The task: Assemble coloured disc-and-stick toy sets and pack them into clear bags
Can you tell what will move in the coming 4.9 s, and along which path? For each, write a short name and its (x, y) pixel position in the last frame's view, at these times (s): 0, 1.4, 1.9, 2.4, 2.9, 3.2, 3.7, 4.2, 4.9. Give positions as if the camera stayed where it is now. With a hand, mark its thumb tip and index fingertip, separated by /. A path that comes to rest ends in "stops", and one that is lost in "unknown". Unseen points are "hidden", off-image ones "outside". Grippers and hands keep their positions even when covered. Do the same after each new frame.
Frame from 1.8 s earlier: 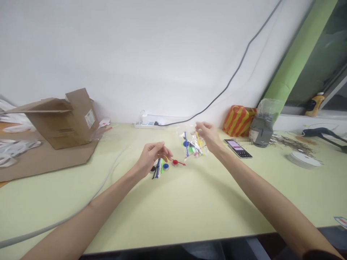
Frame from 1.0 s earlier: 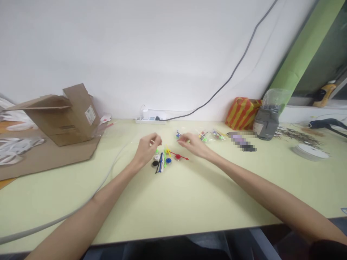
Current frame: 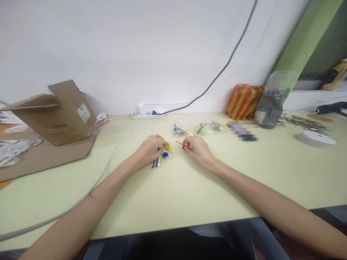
red disc-and-stick toy: (184, 146) (194, 147) stops
yellow disc-and-stick toy: (168, 147) (186, 146) stops
blue disc: (165, 155) (165, 155) (165, 155) (165, 155) (167, 148) (169, 147) (172, 147) (173, 147) (172, 143)
blue stick: (158, 160) (156, 161) (159, 154) (178, 140) (176, 141) (166, 151) (167, 147) stops
left hand: (165, 147)/(170, 148) (151, 144)/(158, 145) (150, 142)/(157, 144) (166, 149)/(169, 145) (169, 151)/(168, 147) (171, 151)/(171, 146) (179, 152)/(175, 149) (179, 151)/(176, 147) (174, 146)/(174, 138)
right hand: (186, 147)/(183, 147) (159, 154)/(159, 157) (161, 148)/(159, 151) (182, 137)/(180, 138) (183, 139)/(183, 142) (171, 147)/(174, 150) (175, 143)/(176, 145) (174, 144)/(178, 147) (176, 143)/(174, 144)

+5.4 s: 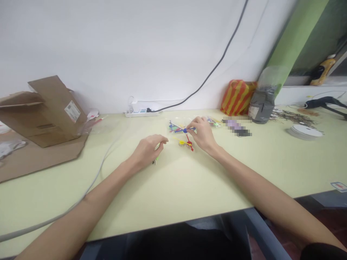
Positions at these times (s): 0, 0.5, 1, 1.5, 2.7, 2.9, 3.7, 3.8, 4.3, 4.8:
blue disc: (185, 131) (192, 138) stops
blue stick: (183, 131) (191, 137) (191, 138) (197, 141) stops
green disc: hidden hidden hidden (149, 145) (162, 140) (164, 143) (167, 142) (166, 142) (166, 141) (167, 144)
green stick: (158, 157) (158, 157) (158, 157) (158, 151) (163, 145) (161, 150) (162, 145) (162, 145) (162, 143) (165, 145)
left hand: (162, 144)/(168, 143) (162, 144)/(166, 146) (158, 142)/(162, 144) (141, 144)/(144, 147) (166, 141)/(163, 139) (168, 145)/(166, 144) (168, 145)/(171, 141) (167, 144)/(170, 142) (168, 144)/(170, 137) (168, 146)/(170, 137)
right hand: (189, 129)/(187, 130) (198, 138)/(196, 138) (197, 136)/(197, 138) (169, 153)/(160, 150) (170, 143)/(166, 147) (169, 143)/(166, 148) (173, 140)/(171, 143) (173, 140)/(171, 142) (173, 141)/(169, 140) (173, 147)/(167, 145)

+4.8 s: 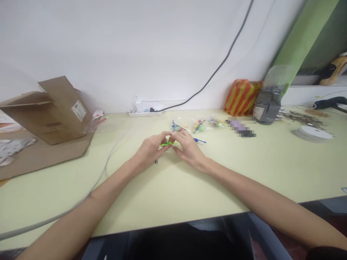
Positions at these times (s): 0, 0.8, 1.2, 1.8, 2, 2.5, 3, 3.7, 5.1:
green disc: (169, 144) (176, 143) (179, 147) hidden hidden hidden hidden (180, 148) (180, 148)
green stick: (168, 144) (177, 144) (180, 148) hidden hidden hidden hidden hidden hidden
white disc: (150, 150) (150, 150) (152, 146) (155, 140) (157, 139) (164, 142) (164, 143) (170, 142) (168, 140)
white stick: (158, 154) (158, 154) (158, 154) (162, 154) (170, 156) (168, 158) (165, 159) (165, 139) (163, 138)
left hand: (170, 145)/(173, 137) (151, 138)/(153, 139) (151, 147)/(146, 152) (158, 141)/(156, 139) (162, 141)/(161, 139) (169, 144)/(166, 142) (169, 145)/(167, 143) (177, 145)/(175, 144) (175, 143)/(175, 141)
right hand: (175, 146)/(169, 144) (179, 146)/(172, 141) (184, 148)/(176, 146) (165, 159)/(162, 158) (172, 154)/(167, 156) (171, 153)/(170, 157) (172, 153)/(171, 157) (177, 138)/(172, 142) (181, 136)/(174, 141)

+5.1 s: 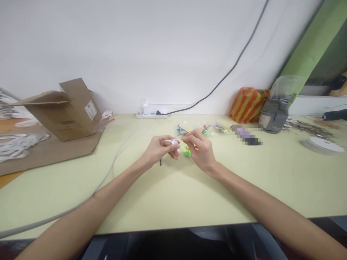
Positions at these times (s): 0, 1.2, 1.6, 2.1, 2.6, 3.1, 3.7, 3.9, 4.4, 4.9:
white disc: (175, 143) (176, 140) (177, 143) (178, 138) (177, 146) (180, 150) stops
white stick: (170, 141) (169, 139) (168, 141) (172, 135) (174, 146) (175, 150) (180, 152) stops
black disc: (155, 157) (155, 157) (155, 157) (155, 157) (155, 157) (155, 157) (154, 157) (156, 155) (160, 149) (164, 144)
black stick: (161, 162) (161, 162) (161, 162) (161, 162) (161, 162) (161, 162) (161, 162) (161, 162) (175, 160) (173, 155)
left hand: (182, 146)/(181, 144) (178, 140)/(179, 143) (178, 141)/(178, 145) (175, 137)/(173, 136) (175, 141)/(174, 141) (160, 137)/(167, 138) (154, 151)/(151, 154) (153, 154)/(152, 155) (162, 148)/(159, 151) (166, 146)/(168, 144)
right hand: (188, 140)/(181, 144) (183, 142)/(178, 139) (183, 143)/(177, 140) (183, 143)/(178, 142) (178, 149)/(176, 147) (181, 150)/(181, 152) (180, 152)/(173, 148) (171, 163)/(160, 159) (178, 156)/(174, 156) (177, 157)/(175, 158)

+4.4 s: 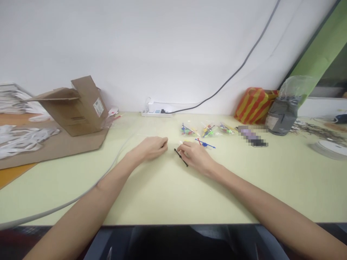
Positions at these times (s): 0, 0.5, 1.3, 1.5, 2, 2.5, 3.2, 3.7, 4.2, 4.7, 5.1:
black disc: (165, 147) (169, 142) (168, 138) (169, 140) (173, 144) (182, 141) (182, 143) (179, 139) (180, 139) (168, 143) (178, 143)
black stick: (181, 157) (179, 152) (178, 150) (180, 144) (183, 139) (182, 140) (180, 143) (180, 140) (181, 140) (175, 141) (180, 142)
left hand: (167, 146)/(164, 149) (171, 144)/(173, 143) (173, 138)/(173, 139) (171, 137)/(173, 140) (182, 148)/(180, 148) (184, 146)/(186, 140) (185, 147)/(188, 142) (184, 142)/(184, 140) (182, 142)/(184, 140) (175, 145)/(174, 145) (178, 145)/(179, 142)
right hand: (183, 154)/(178, 154) (181, 156)/(179, 156) (184, 148)/(181, 153) (186, 145)/(181, 149) (187, 142)/(184, 145) (184, 141)/(184, 143) (184, 141)/(186, 142) (187, 140)/(186, 142) (191, 138)/(188, 139) (198, 134)/(192, 133) (198, 134)/(191, 133)

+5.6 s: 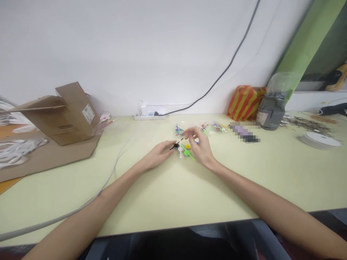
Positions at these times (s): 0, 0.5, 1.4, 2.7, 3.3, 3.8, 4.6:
empty clear plastic bag: hidden hidden (156, 138) (167, 138) (170, 139) (171, 142) (165, 135)
left hand: (175, 151)/(179, 143) (168, 143)/(172, 135) (150, 142)/(150, 129) (165, 137)/(166, 141) (154, 144)/(175, 131) (168, 152)/(183, 134) (162, 143)/(163, 123)
right hand: (191, 135)/(184, 134) (191, 136)/(184, 134) (189, 139)/(181, 137) (184, 146)/(169, 136) (178, 150)/(171, 147) (175, 156)/(161, 156) (199, 141)/(204, 142)

